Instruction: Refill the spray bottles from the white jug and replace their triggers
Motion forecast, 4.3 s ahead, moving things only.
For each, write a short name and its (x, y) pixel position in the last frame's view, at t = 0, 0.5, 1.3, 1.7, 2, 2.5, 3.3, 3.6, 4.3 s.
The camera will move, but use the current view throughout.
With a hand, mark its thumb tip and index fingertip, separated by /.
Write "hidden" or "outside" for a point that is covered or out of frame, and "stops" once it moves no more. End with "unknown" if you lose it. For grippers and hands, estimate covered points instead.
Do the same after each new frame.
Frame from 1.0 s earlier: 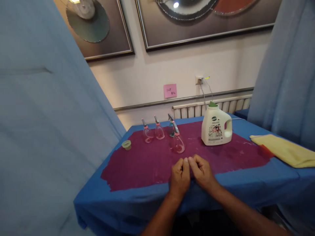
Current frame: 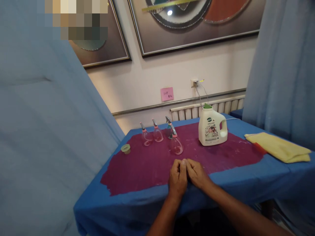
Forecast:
left hand: (183, 161)/(185, 169) (181, 160)/(184, 168) (182, 161)/(186, 164) (184, 161)/(187, 160) (186, 162)/(186, 164) (187, 162)/(185, 169) (188, 164)/(187, 168) (186, 164)/(187, 163) (186, 166)/(187, 163)

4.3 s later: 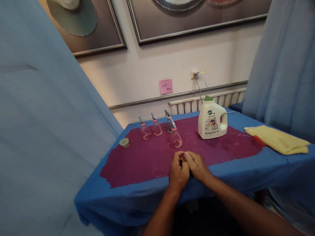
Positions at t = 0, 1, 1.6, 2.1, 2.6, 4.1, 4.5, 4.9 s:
left hand: (185, 159)/(185, 156) (186, 156)/(184, 163) (185, 158)/(182, 168) (185, 158)/(182, 168) (185, 157)/(182, 165) (189, 159)/(189, 146) (203, 186)/(206, 167) (200, 189)/(202, 166)
right hand: (184, 153)/(185, 162) (186, 152)/(185, 164) (186, 151)/(186, 164) (186, 151)/(187, 164) (185, 153)/(185, 162) (184, 169)/(181, 147) (186, 210)/(172, 176) (186, 205)/(172, 181)

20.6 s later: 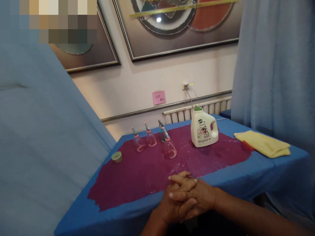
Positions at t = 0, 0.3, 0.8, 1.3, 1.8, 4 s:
left hand: (194, 206)/(197, 179) (193, 207)/(193, 176) (177, 199)/(188, 187) (132, 178)/(125, 192) (130, 178)/(125, 191) unknown
right hand: (187, 224)/(169, 200) (185, 218)/(167, 199) (190, 201)/(176, 203) (213, 153)/(225, 159) (216, 148)/(228, 157) (233, 139)/(236, 148)

